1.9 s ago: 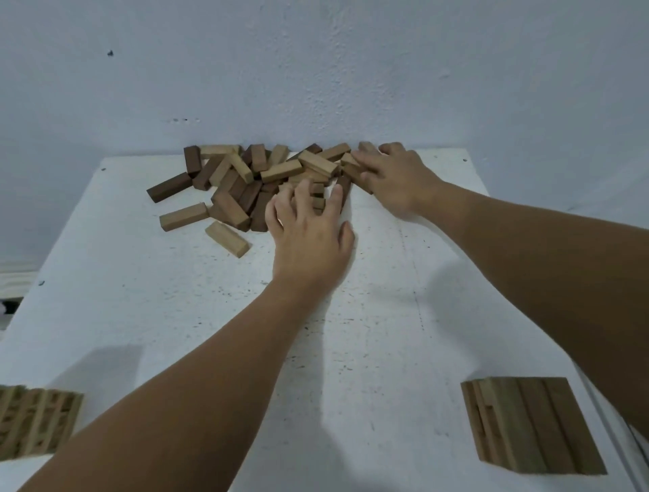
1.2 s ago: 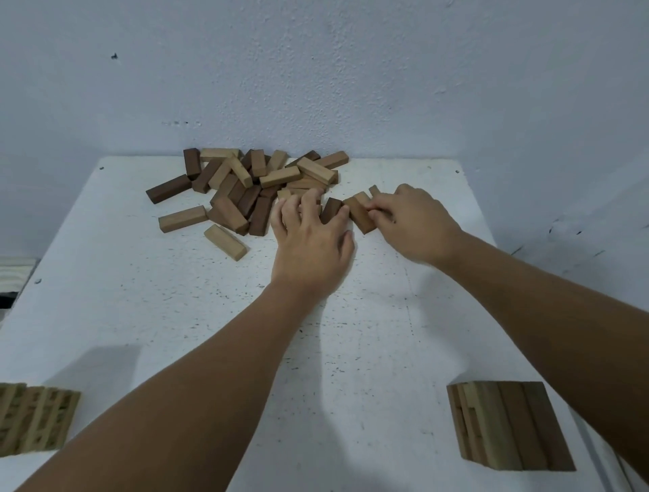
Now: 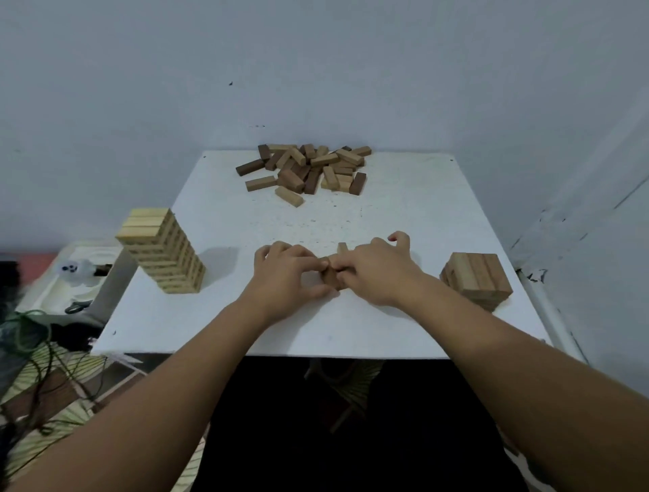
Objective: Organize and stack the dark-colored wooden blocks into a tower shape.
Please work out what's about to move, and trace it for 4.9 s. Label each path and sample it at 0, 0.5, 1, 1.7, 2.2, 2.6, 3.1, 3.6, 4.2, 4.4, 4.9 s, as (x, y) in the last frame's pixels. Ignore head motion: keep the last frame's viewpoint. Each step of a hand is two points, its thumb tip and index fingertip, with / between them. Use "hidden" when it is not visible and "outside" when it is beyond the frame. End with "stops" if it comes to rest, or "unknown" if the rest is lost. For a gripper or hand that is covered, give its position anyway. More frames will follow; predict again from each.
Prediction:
reddish-brown wooden block: (329, 277) (321, 281) (321, 281) (326, 261) (326, 261) (325, 261) (324, 262) (324, 262) (324, 261) (324, 263) (347, 233)
medium-brown wooden block: (337, 274) (335, 279) (334, 279) (331, 271) (329, 272) (327, 272) (327, 273) (326, 273) (326, 272) (325, 272) (349, 245)
light tan wooden block: (343, 250) (349, 264) (347, 277) (334, 283) (332, 284) (330, 285) (328, 285) (328, 284) (328, 283) (328, 285) (352, 257)
left hand: (338, 286)/(330, 263) (330, 299)/(320, 263) (336, 300)/(321, 264) (321, 294)/(328, 252) (319, 293)/(315, 256) (319, 294)/(311, 254) (314, 295)/(306, 255) (315, 295)/(307, 256) (315, 295)/(308, 257) (319, 296)/(311, 259) (340, 269)/(332, 230)
right hand: (348, 264)/(341, 280) (357, 271)/(353, 265) (354, 273)/(346, 268) (364, 278)/(362, 263) (355, 282)/(348, 269) (354, 282)/(347, 270) (354, 283)/(351, 280) (353, 280)/(348, 273) (341, 293)/(337, 239) (340, 290)/(332, 253) (367, 264)/(355, 223)

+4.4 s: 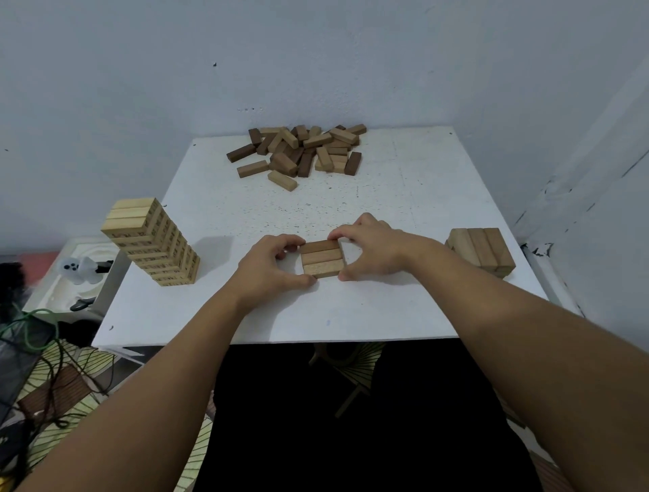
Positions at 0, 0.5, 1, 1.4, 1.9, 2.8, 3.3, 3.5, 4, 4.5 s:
reddish-brown wooden block: (319, 246) (339, 214) (469, 212) (485, 226) stops
medium-brown wooden block: (321, 257) (343, 226) (477, 226) (494, 239) (489, 240) stops
light tan wooden block: (324, 269) (346, 239) (480, 239) (496, 253) stops
left hand: (316, 281)/(307, 244) (334, 252)/(325, 212) (467, 247)/(454, 205) (482, 260)/(467, 220) (479, 261)/(462, 222) (482, 265)/(460, 224) (483, 266)/(461, 223) (480, 266)/(460, 222) (471, 272)/(449, 215) (332, 200)/(330, 188)
right hand: (337, 274)/(328, 237) (363, 245)/(349, 204) (495, 249)/(481, 198) (514, 263)/(497, 213) (508, 264)/(492, 216) (506, 268)/(490, 216) (509, 269)/(492, 219) (505, 271)/(489, 221) (506, 243)/(495, 202) (407, 181)/(405, 170)

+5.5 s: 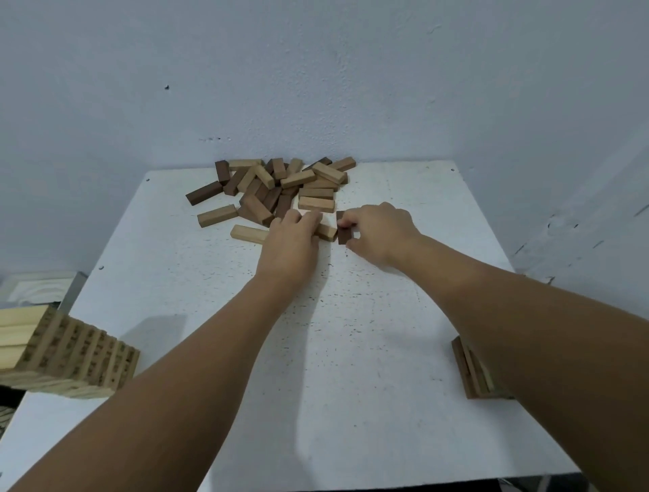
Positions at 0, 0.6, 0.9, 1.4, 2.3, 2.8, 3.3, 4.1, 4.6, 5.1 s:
dark brown wooden block: (344, 227) (320, 346) (313, 377) (319, 379) (326, 375) (328, 378) (327, 382) (330, 377) (332, 372) (398, 313)
tan wooden block: (323, 231) (298, 349) (297, 383) (300, 381) (307, 377) (308, 375) (307, 380) (311, 378) (312, 373) (373, 313)
tan wooden block: hidden (274, 364) (280, 391) (285, 395) (288, 387) (292, 376) (280, 371) (294, 380) (294, 377) (353, 321)
left hand: (308, 234)/(317, 214) (300, 374)/(304, 324) (295, 420)/(279, 368) (297, 415)/(279, 353) (295, 406)/(289, 356) (300, 403)/(303, 335) (302, 407)/(299, 332) (305, 407)/(307, 338) (310, 406)/(311, 340) (366, 349)/(369, 288)
right hand: (353, 235)/(340, 228) (326, 355)/(312, 331) (318, 393)/(306, 360) (324, 396)/(318, 349) (325, 407)/(328, 325) (325, 406)/(321, 337) (325, 408)/(320, 338) (320, 406)/(319, 337) (317, 403)/(317, 334) (393, 354)/(373, 269)

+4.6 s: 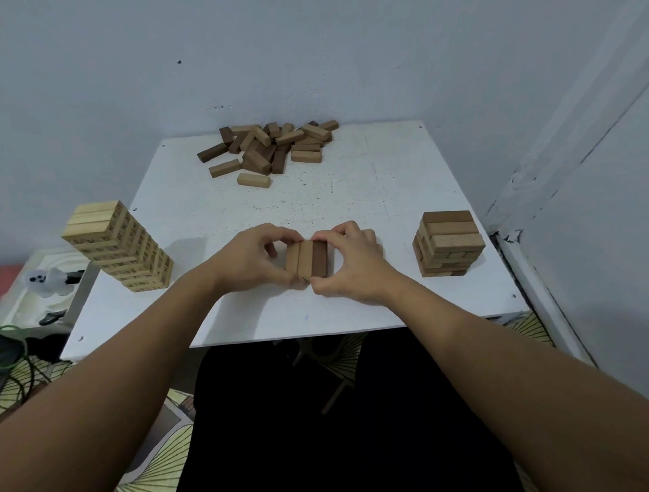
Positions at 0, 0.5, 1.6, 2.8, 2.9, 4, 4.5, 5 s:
dark brown wooden block: (319, 259) (360, 194) (476, 222) stops
tan wooden block: (305, 260) (342, 196) (458, 223) (456, 225) (458, 225) (454, 225) (460, 225) (459, 224)
tan wooden block: (292, 259) (326, 196) (442, 224) (439, 226) (440, 225) (437, 225) (444, 223) (444, 224)
left hand: (305, 283)/(304, 241) (340, 223)/(340, 183) (461, 244)/(449, 194) (443, 249)/(436, 211) (444, 249)/(436, 213) (433, 179)/(427, 186) (450, 185)/(483, 208) (443, 188)/(485, 207)
right hand: (309, 280)/(308, 236) (357, 220)/(343, 171) (471, 245)/(457, 196) (469, 252)/(456, 206) (470, 252)/(456, 206) (493, 194)/(466, 192) (479, 194)/(452, 193) (485, 195)/(459, 188)

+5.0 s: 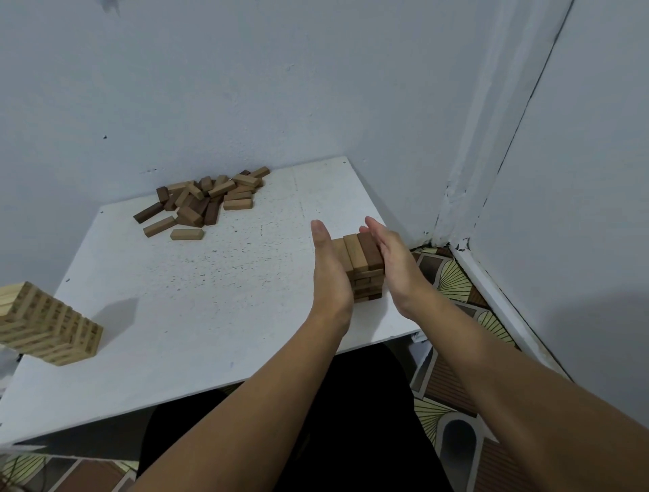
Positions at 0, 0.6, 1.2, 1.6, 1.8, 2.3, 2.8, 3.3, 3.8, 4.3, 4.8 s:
warm brown wooden block: (238, 204) (238, 204) (238, 204) (238, 204) (238, 204) (238, 204) (238, 204) (239, 212) (240, 221) (241, 229) (229, 269)
dull brown wooden block: (238, 196) (238, 196) (238, 196) (238, 196) (238, 196) (238, 196) (238, 196) (237, 204) (236, 211) (235, 219) (218, 265)
pale wooden block: (247, 181) (247, 181) (247, 181) (247, 181) (247, 181) (247, 181) (247, 181) (247, 181) (247, 185) (257, 215) (247, 261)
left hand: (324, 226)/(365, 237) (349, 287)/(338, 239) (352, 284)/(344, 235) (352, 279)/(347, 239) (352, 278)/(348, 239) (353, 278)/(335, 226) (248, 222)/(246, 216) (251, 201)/(243, 187) (247, 210)/(247, 203) (245, 234)/(226, 232) (233, 277)/(213, 282)
right hand: (377, 224)/(361, 218) (363, 270)/(359, 218) (365, 276)/(356, 228) (363, 277)/(354, 234) (363, 278)/(352, 236) (359, 258)/(357, 212) (301, 199)/(306, 203) (276, 196)/(268, 180) (253, 189)/(252, 187) (263, 219)/(261, 211) (259, 270)/(255, 259)

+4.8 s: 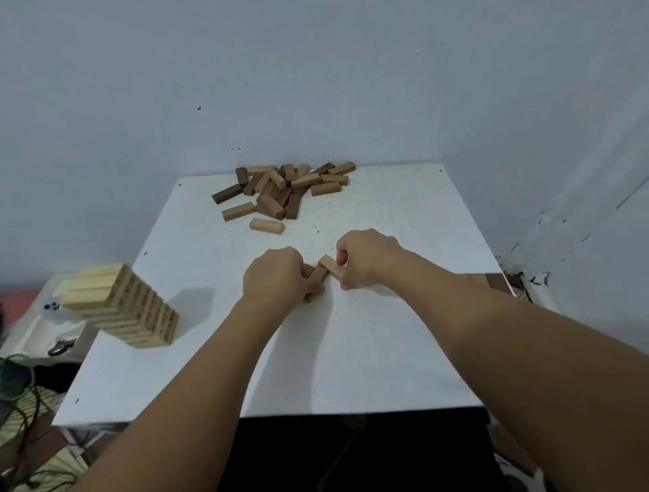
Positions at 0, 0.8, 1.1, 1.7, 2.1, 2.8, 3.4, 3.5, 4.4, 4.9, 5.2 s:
warm brown wooden block: (317, 277) (315, 345) (317, 343) (315, 342) (318, 331) (326, 327) stops
dull brown wooden block: (307, 270) (299, 332) (303, 330) (317, 324) (326, 315) stops
pale wooden block: (333, 268) (331, 333) (333, 331) (333, 344) (328, 340) stops
left hand: (319, 285)/(297, 286) (309, 336)/(295, 325) (308, 332)/(298, 329) (333, 367)/(318, 314) (312, 356)/(294, 320) (316, 350)/(303, 335) (314, 349)/(304, 333) (313, 349)/(303, 333) (313, 352)/(297, 343) stops
right hand: (347, 282)/(343, 268) (341, 344)/(342, 346) (342, 340)/(341, 307) (353, 332)/(350, 322) (355, 335)/(353, 302) (351, 347)/(352, 304) (346, 345)/(346, 309) (345, 343)/(346, 313) (345, 344)/(353, 306) (345, 344)/(350, 314) (344, 345)/(348, 318)

